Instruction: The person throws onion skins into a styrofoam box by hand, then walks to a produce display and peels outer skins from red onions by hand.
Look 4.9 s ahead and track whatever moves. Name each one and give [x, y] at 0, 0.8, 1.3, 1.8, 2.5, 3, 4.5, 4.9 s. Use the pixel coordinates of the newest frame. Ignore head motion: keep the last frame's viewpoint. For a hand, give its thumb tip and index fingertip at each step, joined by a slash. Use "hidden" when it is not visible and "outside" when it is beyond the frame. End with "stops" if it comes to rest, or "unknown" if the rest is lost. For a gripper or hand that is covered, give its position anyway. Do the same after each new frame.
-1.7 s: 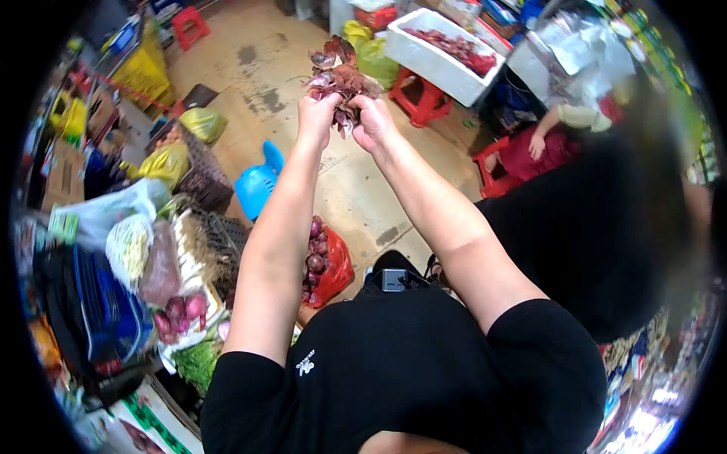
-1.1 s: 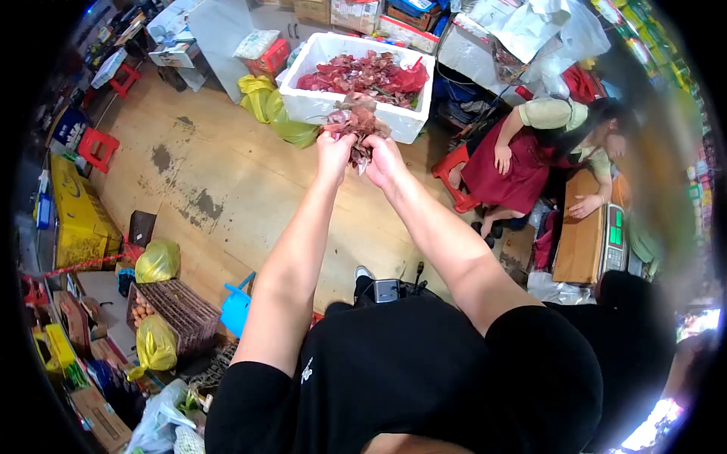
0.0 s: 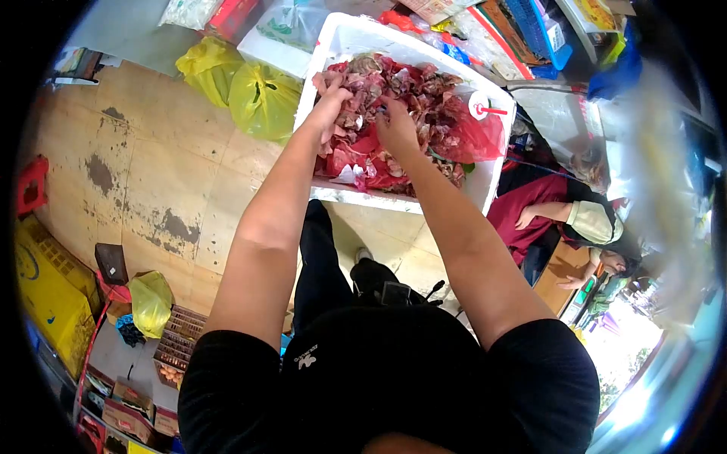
left hand: [354, 92]/[341, 78] [354, 158]/[350, 145] [274, 291]/[269, 278] [288, 349]/[278, 335] [312, 366]/[305, 360] [443, 376]/[442, 372] outside outside
right hand: [375, 115]/[381, 96] [380, 150]/[378, 139] [342, 170]/[335, 158] [300, 349]/[286, 339] [355, 160]/[350, 142] [250, 327]/[236, 323] outside outside

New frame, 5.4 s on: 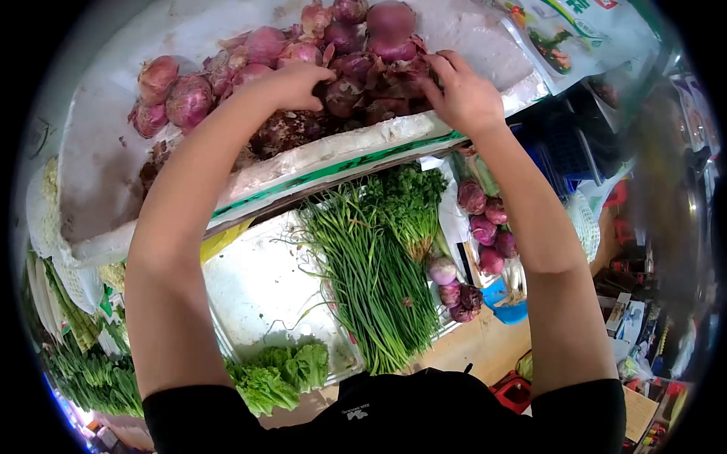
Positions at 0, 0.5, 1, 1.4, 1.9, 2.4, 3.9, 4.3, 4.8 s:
small glossy red onion: [343, 98] [353, 93] [226, 94] [175, 109] [194, 91] [264, 66] [306, 69] [303, 67] [381, 175]
left hand: [314, 107]/[332, 75] [355, 113]/[356, 66] [229, 95]/[242, 73] [168, 86]/[187, 94] [182, 70]/[206, 83] [252, 36]/[273, 44] [299, 34]/[303, 52] [295, 35]/[305, 50] unknown
right hand: [425, 82]/[431, 63] [424, 80]/[432, 62] [426, 78]/[433, 63] [423, 77]/[432, 67] [424, 78]/[435, 71] [429, 78]/[440, 75] [425, 70]/[425, 65] [420, 67]/[429, 71] unknown

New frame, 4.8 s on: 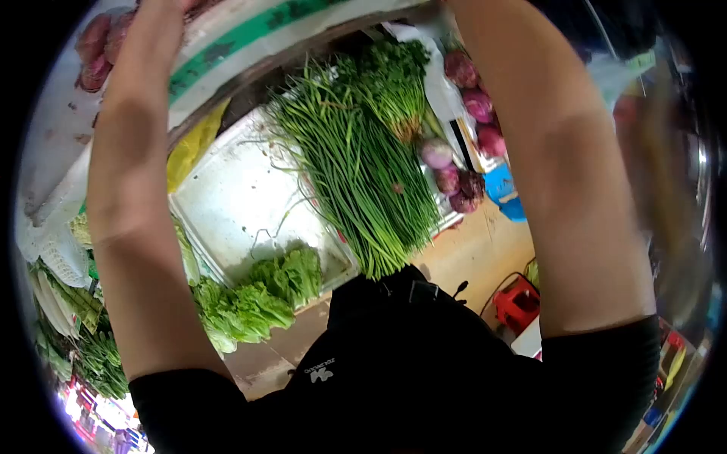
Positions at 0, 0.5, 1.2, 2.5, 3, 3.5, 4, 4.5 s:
small glossy red onion: [311, 11] [414, 120] [466, 223] hidden [462, 166] stops

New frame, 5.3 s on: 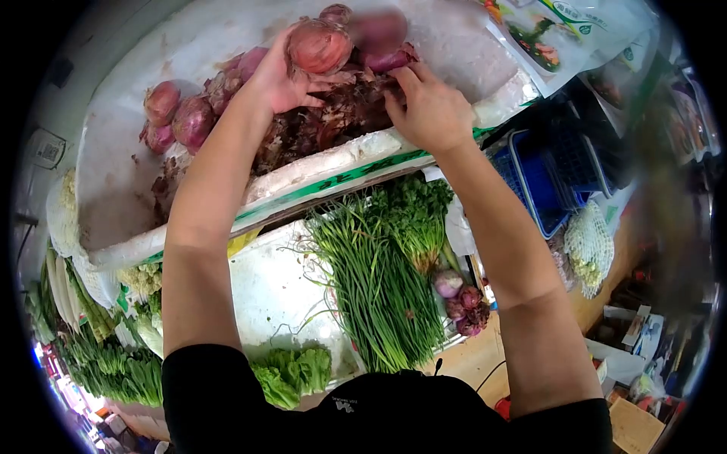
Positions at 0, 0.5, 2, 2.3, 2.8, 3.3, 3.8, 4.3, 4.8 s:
brownish red onion: [319, 48] [198, 102] [165, 176] stops
pale red onion: [225, 89] [225, 89] [259, 104] [209, 81] [158, 144] [146, 148] [146, 156] stops
large purple-red onion: [253, 62] [253, 62] [253, 62] [253, 62] [253, 62] [253, 62] [253, 62] [253, 62] [265, 80]
left hand: [298, 23]/[340, 52] [191, 69]/[211, 87] [267, 112]/[247, 82] [190, 66]/[224, 67] [147, 110]/[172, 113] [153, 143]/[139, 146] [237, 81]/[245, 52] [260, 85]/[260, 47] [269, 101]/[261, 66]

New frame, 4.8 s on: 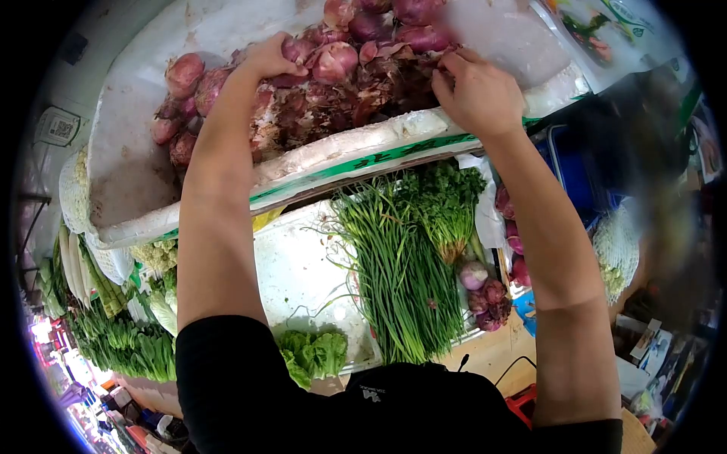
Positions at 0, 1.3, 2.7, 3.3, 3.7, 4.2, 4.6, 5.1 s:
large purple-red onion: [298, 52] [295, 85] [271, 39] [166, 170] [198, 143] [187, 167] [180, 187] [180, 187]
pinkish red onion: [336, 62] [336, 62] [336, 62] [336, 62] [336, 62] [336, 62] [336, 62] [377, 91]
left hand: [301, 73]/[292, 38] [334, 50]/[345, 36] [226, 27]/[285, 18] [186, 149]/[182, 128] [196, 179]/[199, 168] [285, 152]/[292, 140] [362, 100]/[362, 59] [358, 113]/[357, 63]

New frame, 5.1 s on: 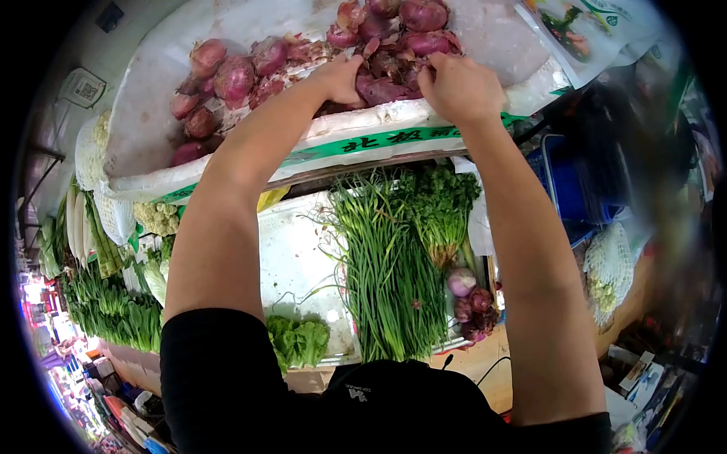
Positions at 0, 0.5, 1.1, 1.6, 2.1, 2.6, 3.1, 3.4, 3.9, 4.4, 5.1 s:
pinkish red onion: [375, 86] [332, 40] [295, 41] [295, 45] [170, 63] [177, 66] stops
small red onion: [343, 35] [343, 35] [343, 35] [343, 35] [343, 35] [343, 35] [350, 20] [350, 24] [352, 40] [289, 32] [190, 94]
left hand: [357, 106]/[361, 61] [316, 14]/[333, 32] [253, 34]/[308, 33] [253, 32]/[296, 31] [171, 47]/[168, 52] [289, 92]/[299, 68] [349, 42]/[341, 17] [350, 44]/[342, 12] [362, 36]/[348, 13] [277, 17]/[308, 22] [193, 91]/[192, 88]

